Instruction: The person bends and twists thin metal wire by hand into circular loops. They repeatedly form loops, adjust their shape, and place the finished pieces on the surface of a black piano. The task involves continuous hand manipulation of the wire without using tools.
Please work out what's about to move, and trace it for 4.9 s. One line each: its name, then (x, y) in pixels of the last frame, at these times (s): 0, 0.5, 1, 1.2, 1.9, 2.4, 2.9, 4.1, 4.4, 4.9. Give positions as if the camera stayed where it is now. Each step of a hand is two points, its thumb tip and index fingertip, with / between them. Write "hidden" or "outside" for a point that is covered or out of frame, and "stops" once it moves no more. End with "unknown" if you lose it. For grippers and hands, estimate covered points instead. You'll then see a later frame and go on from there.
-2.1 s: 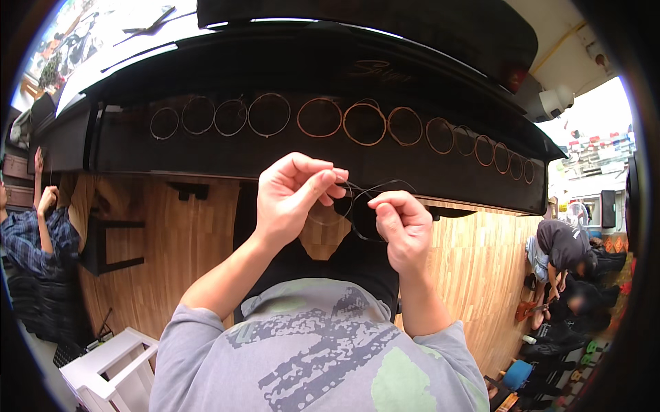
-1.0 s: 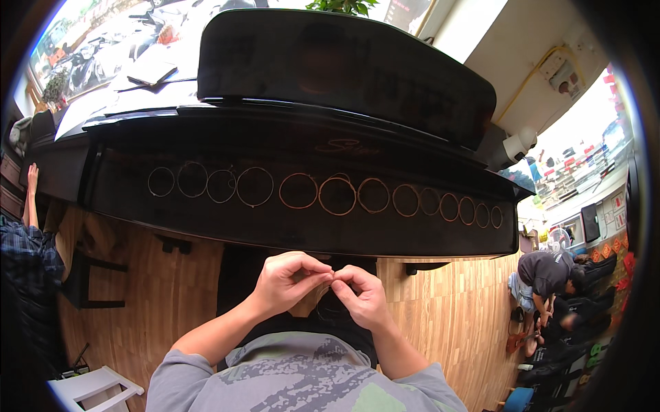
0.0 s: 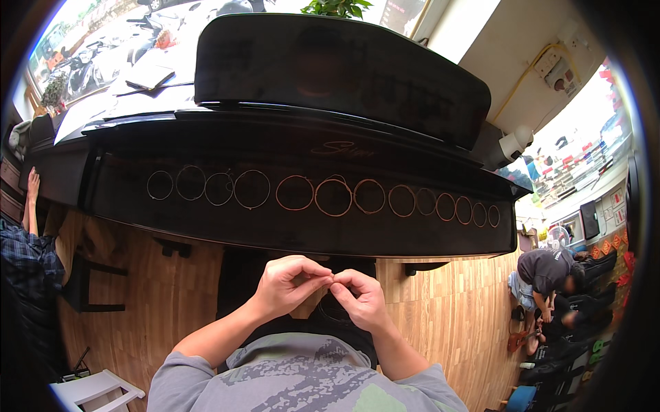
thin silver wire: (331, 290) (330, 290) (331, 293) (327, 299) (329, 291) (348, 274) (313, 254) (349, 255) (347, 259) (349, 252)
left hand: (326, 279)/(326, 274) (327, 279)/(326, 273) (327, 281)/(324, 275) (324, 282)/(320, 273) (329, 277)/(328, 264) (350, 261)/(361, 238) (339, 238)/(366, 248) (341, 264)/(343, 247) (334, 271)/(335, 259) (327, 266)/(325, 267)
right hand: (332, 287)/(328, 284) (332, 287)/(328, 284) (332, 290)/(329, 286) (331, 293)/(328, 291) (337, 277)/(341, 275) (358, 267)/(365, 262) (365, 263)/(361, 257) (385, 241)/(382, 248) (380, 242)/(378, 249) (385, 247)/(379, 255)

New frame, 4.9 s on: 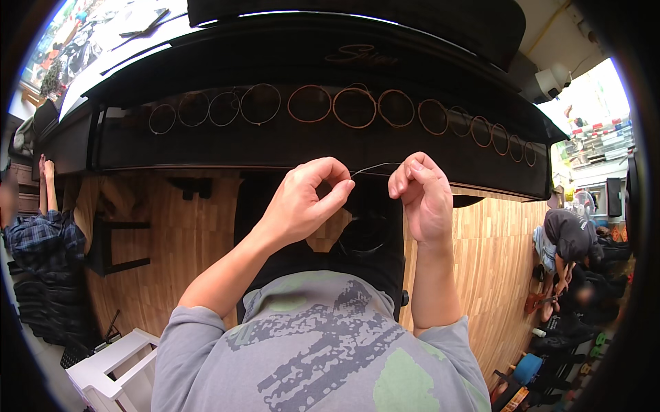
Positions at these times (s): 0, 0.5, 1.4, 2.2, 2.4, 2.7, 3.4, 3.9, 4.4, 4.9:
thin silver wire: (373, 167) (342, 157) (333, 172) (341, 170) (340, 169) (354, 188) (368, 177) (399, 168) (396, 163) (393, 161)
left hand: (347, 184)/(345, 186) (278, 137)/(282, 141) (345, 193)/(357, 202) (352, 200)/(354, 194) (345, 200)/(350, 203) (351, 227)/(338, 240) (354, 222)/(340, 242) (338, 191)/(349, 165) (333, 174)/(338, 157) (354, 189)/(365, 179)
right hand: (416, 162)/(409, 172) (399, 193)/(393, 202) (360, 214)/(366, 208) (360, 210)/(362, 203) (359, 218)/(364, 206) (366, 230)/(369, 214) (353, 242)/(355, 227) (378, 207)/(384, 206) (380, 197)/(382, 195) (380, 194)/(380, 193)

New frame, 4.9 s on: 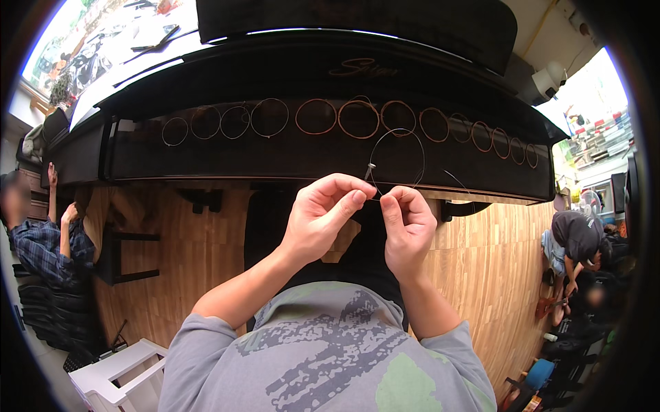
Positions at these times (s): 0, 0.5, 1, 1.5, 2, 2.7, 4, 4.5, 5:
thin silver wire: (396, 167) (378, 177) (383, 174) (359, 185) (392, 195) (358, 210) (358, 206) (363, 204) (373, 183)
left hand: (360, 194)/(370, 185) (361, 186)/(358, 171) (352, 183)/(360, 173) (337, 171)/(347, 150) (341, 186)/(346, 174) (357, 230)/(354, 223) (338, 145)/(334, 159) (352, 155)/(355, 158) (375, 190)/(374, 173)
right hand: (385, 199)/(385, 198) (366, 209)/(372, 210) (373, 208)/(378, 206) (375, 216)/(379, 213) (406, 211)/(405, 215) (372, 228)/(372, 222) (377, 192)/(364, 186) (374, 173)/(369, 169) (393, 142)/(384, 137)

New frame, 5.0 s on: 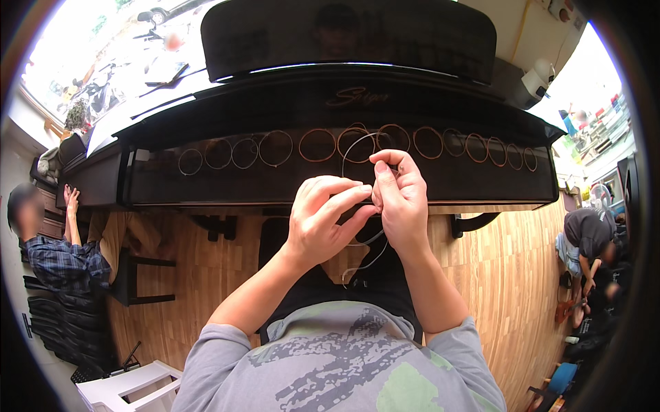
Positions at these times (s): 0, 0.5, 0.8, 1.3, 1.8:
left hand: (369, 207)/(365, 192) (334, 185)/(324, 163) (320, 171)/(340, 175) (333, 284)/(332, 276) (320, 286)/(320, 281)
right hand: (381, 163)/(373, 159) (381, 173)/(357, 184) (376, 186)/(360, 201) (343, 268)/(345, 258) (336, 289)/(344, 288)

